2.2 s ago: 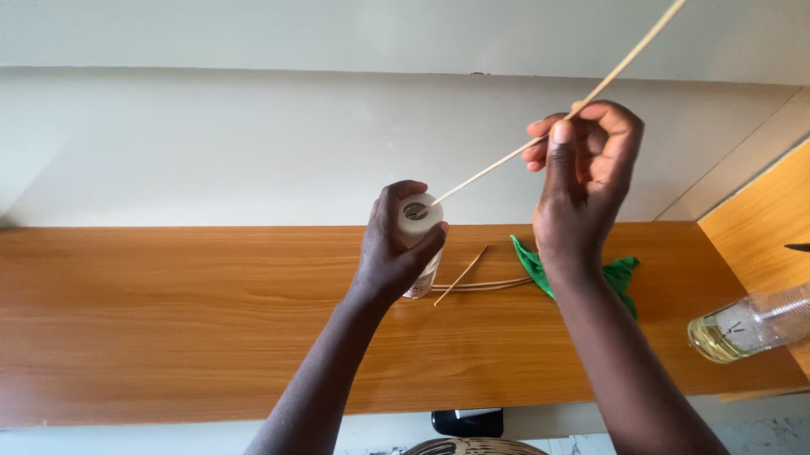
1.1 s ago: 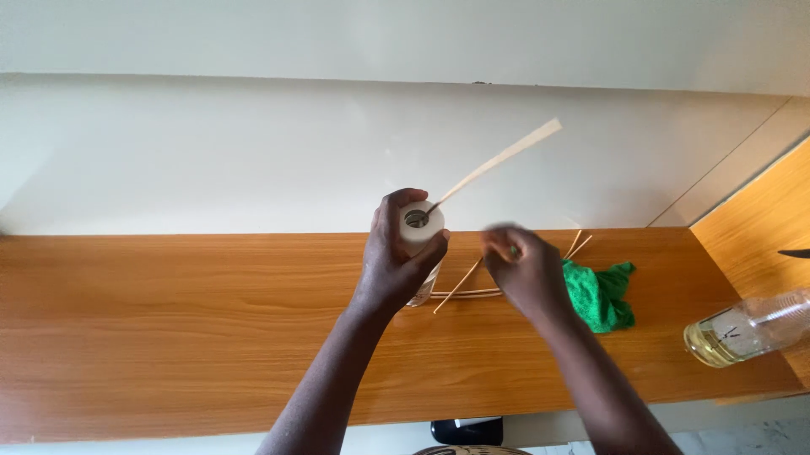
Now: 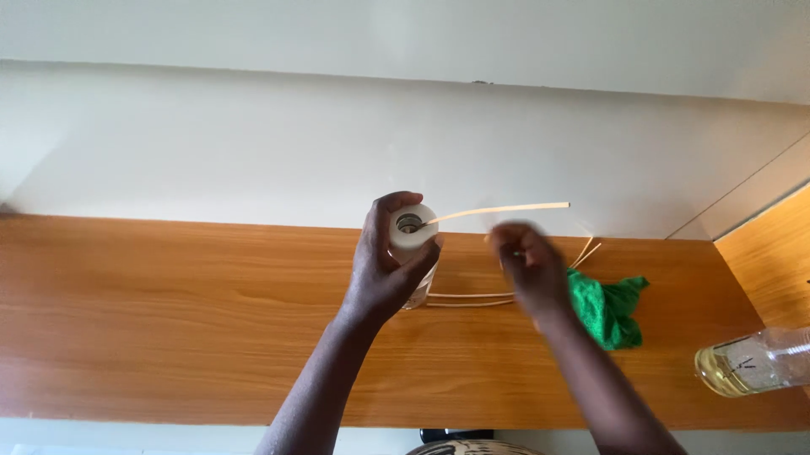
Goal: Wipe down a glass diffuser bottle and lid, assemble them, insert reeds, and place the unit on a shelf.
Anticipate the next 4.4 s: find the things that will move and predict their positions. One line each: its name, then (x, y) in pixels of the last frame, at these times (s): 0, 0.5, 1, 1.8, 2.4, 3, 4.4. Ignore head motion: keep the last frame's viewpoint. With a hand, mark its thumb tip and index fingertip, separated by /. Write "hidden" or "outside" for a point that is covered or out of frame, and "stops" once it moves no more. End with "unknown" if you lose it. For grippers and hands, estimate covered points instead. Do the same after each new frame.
long wooden reed: (481, 211) (490, 210) (477, 224) (386, 200) (410, 245) (396, 245) (488, 178)
short wooden reed: (479, 247) (514, 187) (480, 202) (457, 175) hidden hidden hidden
long wooden reed: (499, 294) (499, 294) (499, 294) (499, 294) (499, 294) (512, 293) (546, 184)
right hand: (487, 249)/(488, 244) (539, 197)/(535, 186) (511, 190)/(541, 178) (471, 190)/(461, 185) (434, 229)/(448, 195) (500, 299)/(505, 292) (516, 198)/(522, 189)

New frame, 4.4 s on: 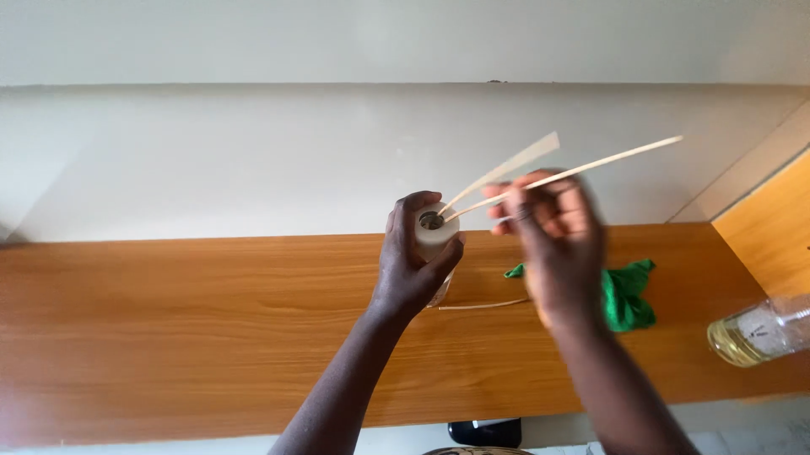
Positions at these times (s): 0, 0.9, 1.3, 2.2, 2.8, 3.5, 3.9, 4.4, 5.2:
long wooden reed: (494, 174) (474, 164) (468, 152) (371, 204) (364, 200) stops
long wooden reed: (557, 176) (493, 232) (495, 231) (455, 221) (444, 222) (427, 229) (427, 232) (421, 232) (404, 225)
long curved wooden reed: (506, 303) (506, 289) (549, 214) (651, 144) (643, 181) (639, 177) (647, 139) (629, 130) (608, 144)
left hand: (462, 240)/(437, 200) (462, 242)/(436, 202) (471, 233)/(446, 204) (431, 222)/(445, 199) (424, 218)/(443, 197) (428, 232)/(440, 199) stops
right hand: (526, 192)/(530, 182) (497, 297)/(495, 289) (539, 234)/(533, 209) (680, 142)/(683, 121) (721, 168)/(727, 146) (679, 182)/(688, 147) (652, 144)/(659, 119) (567, 142)/(596, 102) (580, 138)/(573, 136)

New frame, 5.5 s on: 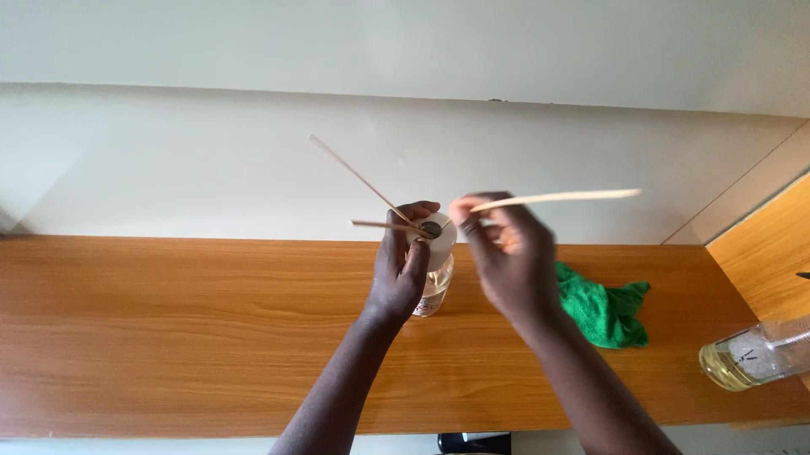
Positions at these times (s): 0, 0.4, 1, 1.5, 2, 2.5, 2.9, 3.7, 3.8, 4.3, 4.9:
glass diffuser bottle with white lid: (433, 265) (432, 265) (425, 265) (414, 255) (462, 295) outside outside outside outside outside outside
long wooden reed: (367, 185) (363, 188) (353, 192) (354, 191) (396, 179) (740, 227) outside outside outside hidden hidden
long wooden reed: (386, 226) (374, 201) (379, 221) (429, 237) (407, 211) (715, 225) outside hidden hidden hidden hidden
long curved wooden reed: (532, 198) (493, 226) (397, 216) (431, 245) (398, 223) (709, 219) outside hidden outside hidden hidden
left hand: (420, 240)/(429, 208) (419, 243)/(427, 204) (419, 238)/(421, 204) (445, 257)/(405, 194) (490, 304)/(459, 226) outside outside unknown
right hand: (464, 213)/(464, 202) (436, 227)/(441, 214) (447, 271)/(474, 218) (537, 307)/(562, 280) (465, 375)/(506, 300) outside outside outside outside outside outside

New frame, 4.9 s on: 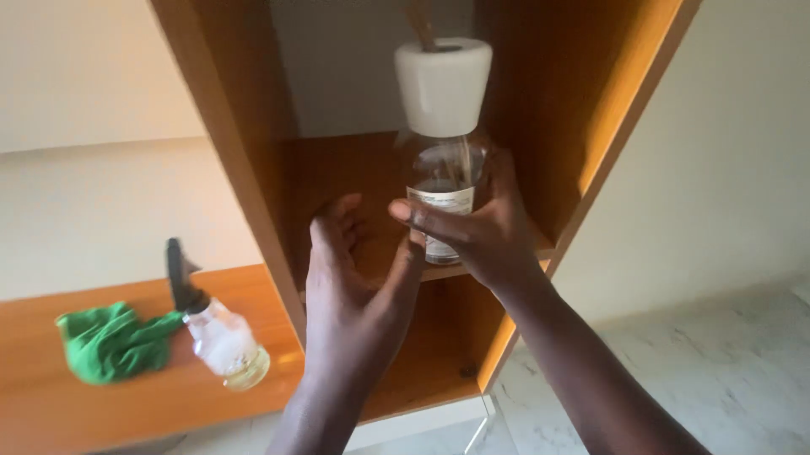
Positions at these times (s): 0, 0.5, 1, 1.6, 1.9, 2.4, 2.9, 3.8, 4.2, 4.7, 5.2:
glass diffuser bottle with white lid: (443, 154) (422, 116) (346, 87) (306, 81) hidden hidden hidden hidden hidden hidden hidden
green cloth: (114, 341) (114, 341) (114, 341) (114, 341) (114, 341) (114, 341) (114, 341) (40, 380) (81, 336) outside outside
left hand: (416, 241)/(355, 200) (435, 282)/(411, 257) (351, 334)/(338, 313) (89, 384)/(75, 359) outside outside outside outside outside outside outside
right hand: (404, 219)/(442, 149) (381, 172)/(435, 114) (332, 143)/(378, 92) (306, 148)/(310, 131) (331, 107)/(334, 74) (54, 388)/(77, 379) outside/(0, 346) outside outside outside outside

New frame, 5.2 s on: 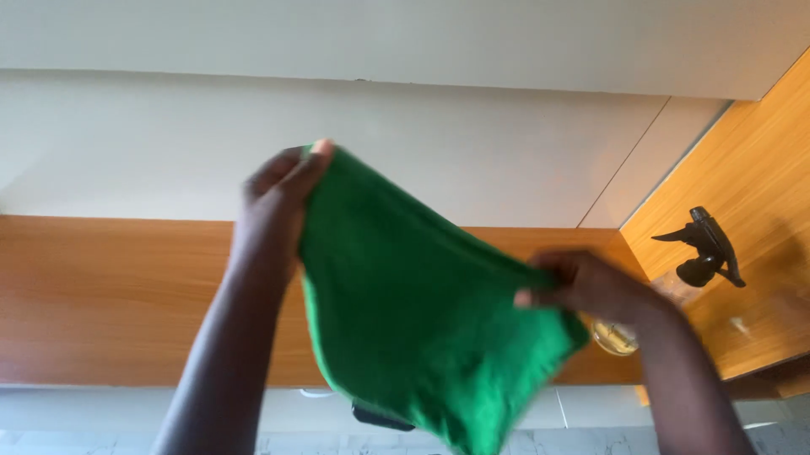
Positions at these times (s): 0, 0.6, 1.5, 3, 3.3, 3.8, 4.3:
green cloth: (424, 316) (438, 295) (426, 298) (434, 314) (441, 346) (446, 344) (465, 242)
left hand: (326, 151)/(334, 163) (308, 307)/(313, 304) (366, 321)/(362, 306) (343, 297)/(342, 286) (347, 344)/(342, 336) (396, 330)/(379, 312) (375, 272)/(367, 256)
right hand: (526, 298)/(525, 269) (529, 342)/(523, 318) (527, 338)/(514, 314) (546, 265)/(545, 263) (557, 311)/(552, 309) (523, 301)/(540, 303) (562, 192)/(573, 188)

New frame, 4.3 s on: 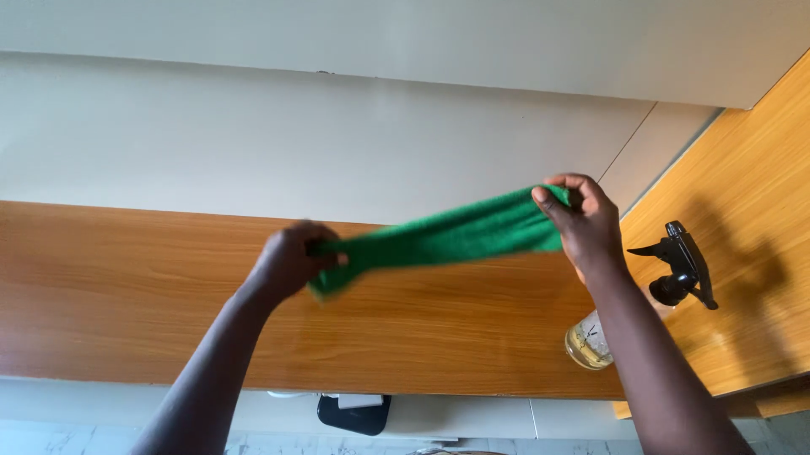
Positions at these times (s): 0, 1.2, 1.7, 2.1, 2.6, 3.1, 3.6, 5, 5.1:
green cloth: (443, 239) (410, 323) (403, 330) (392, 325) (392, 310) (362, 316) (402, 346) (765, 419) (751, 418)
left hand: (347, 264)/(342, 248) (418, 368)/(430, 352) (393, 326)/(395, 314) (391, 326)/(383, 318) (329, 329)/(327, 323) (351, 324)/(343, 298) (416, 410)/(424, 335) (572, 447)/(525, 346) (573, 449)/(526, 349)
right hand: (540, 192)/(552, 188) (517, 299)/(520, 306) (478, 295)/(486, 284) (465, 331)/(479, 340) (431, 286)/(445, 285) (429, 307)/(428, 314) (457, 436)/(453, 437) (755, 409)/(762, 418) (731, 411)/(737, 409)

